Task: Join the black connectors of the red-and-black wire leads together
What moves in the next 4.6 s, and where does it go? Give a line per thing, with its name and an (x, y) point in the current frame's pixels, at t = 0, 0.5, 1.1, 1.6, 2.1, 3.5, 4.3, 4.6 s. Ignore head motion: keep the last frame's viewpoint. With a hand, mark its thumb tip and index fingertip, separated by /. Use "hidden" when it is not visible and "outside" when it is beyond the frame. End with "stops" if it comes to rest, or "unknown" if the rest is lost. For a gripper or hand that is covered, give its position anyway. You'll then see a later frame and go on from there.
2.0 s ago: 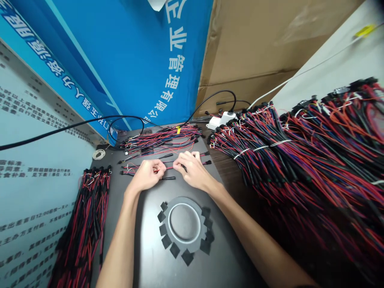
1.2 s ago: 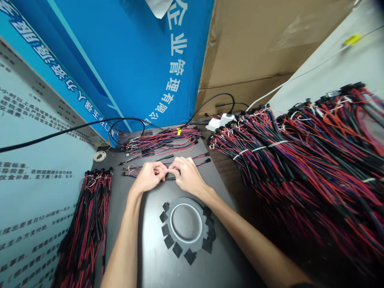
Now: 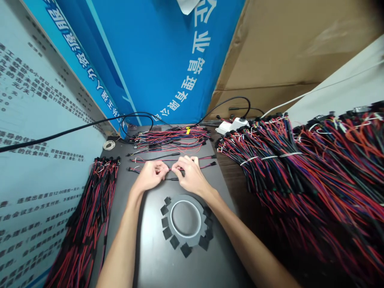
right hand: (174, 168)/(173, 173) (171, 170)/(171, 174) (182, 169)/(182, 171) (186, 167)/(186, 170) (183, 167)/(181, 170) (177, 168)/(177, 171) (171, 166)/(171, 169) (171, 166)/(171, 169)

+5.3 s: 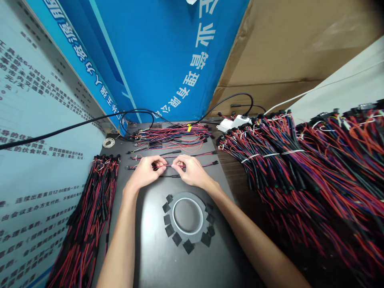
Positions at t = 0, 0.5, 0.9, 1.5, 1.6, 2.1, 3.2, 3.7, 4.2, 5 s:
left hand: (165, 168)/(168, 167) (162, 166)/(164, 166) (158, 163)/(161, 163) (144, 162)/(145, 162) (144, 160)/(149, 160) (170, 166)/(172, 168) (166, 170)/(167, 173) (163, 171)/(164, 173) (165, 170)/(165, 172) (166, 168)/(165, 171)
right hand: (173, 166)/(174, 168) (173, 166)/(174, 168) (173, 166)/(174, 168) (174, 166)/(174, 169) (174, 166)/(174, 169) (174, 166)/(173, 168) (173, 168)/(174, 170) (173, 168)/(174, 170) (172, 167)/(172, 170) (180, 170)/(178, 165)

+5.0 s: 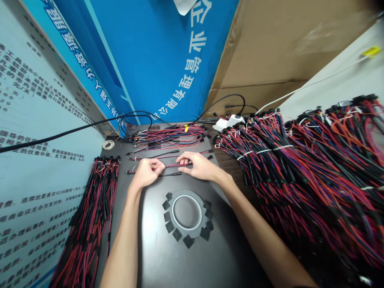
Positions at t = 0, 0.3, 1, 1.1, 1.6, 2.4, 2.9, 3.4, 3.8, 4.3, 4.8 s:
right hand: (179, 169)/(177, 164) (181, 165)/(181, 166) (180, 160)/(178, 163) (180, 160)/(178, 163) (182, 162)/(181, 165) (183, 161)/(182, 167) (182, 161)/(182, 166) (182, 161)/(182, 163) (228, 125)/(217, 125) (172, 163)/(170, 163) (171, 162)/(169, 164)

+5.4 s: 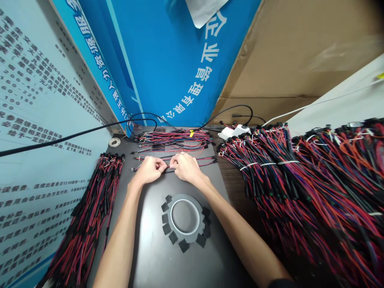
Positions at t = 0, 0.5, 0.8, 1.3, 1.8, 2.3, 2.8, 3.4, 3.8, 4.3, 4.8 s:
left hand: (164, 169)/(167, 171) (159, 169)/(162, 171) (161, 166)/(165, 169) (165, 172)/(164, 177) (163, 175)/(160, 181) (156, 176)/(152, 181) (150, 172)/(149, 175) (150, 167)/(150, 171) (150, 168)/(148, 173) (151, 168)/(149, 173) (150, 170)/(143, 174)
right hand: (174, 166)/(171, 167) (174, 166)/(171, 168) (175, 165)/(172, 167) (177, 168)/(174, 171) (178, 171)/(176, 173) (180, 171)/(177, 173) (177, 169)/(175, 171) stops

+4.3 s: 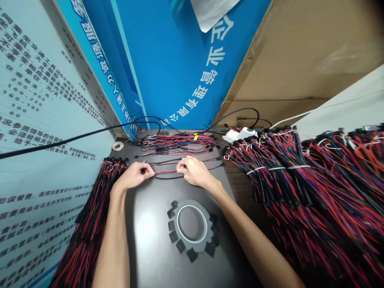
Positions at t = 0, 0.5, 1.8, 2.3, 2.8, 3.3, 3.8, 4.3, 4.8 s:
red-and-black wire lead with black connectors: (170, 172) (170, 172) (171, 172) (172, 172) (172, 171) (172, 171) (172, 171) (177, 169) (177, 171)
left hand: (156, 173)/(153, 178) (155, 175)/(148, 179) (151, 176)/(151, 179) (158, 174)/(152, 179) (159, 173)/(156, 176) (155, 175)/(154, 177) (155, 175)/(155, 177) (176, 173)/(179, 172) (175, 174)/(176, 178)

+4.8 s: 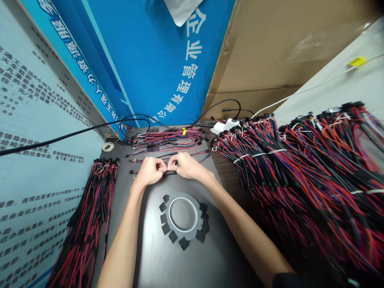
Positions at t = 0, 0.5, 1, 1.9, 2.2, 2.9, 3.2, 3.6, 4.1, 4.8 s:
red-and-black wire lead with black connectors: (167, 166) (172, 166) (172, 165) (171, 164) (170, 164) (172, 165) (173, 165) (173, 163) (173, 164) (173, 161)
left hand: (165, 170)/(166, 173) (163, 168)/(164, 172) (161, 168)/(163, 169) (164, 166)/(164, 168) (164, 166)/(164, 169) (170, 166)/(172, 171) (170, 167)/(172, 170) (170, 166)/(172, 167) (174, 164)/(173, 168) (173, 160)/(172, 165)
right hand: (172, 168)/(169, 170) (184, 167)/(182, 168) (183, 164)/(183, 165) (178, 164)/(178, 166) (177, 163)/(177, 166) (176, 165)/(176, 167) (181, 163)/(181, 166) stops

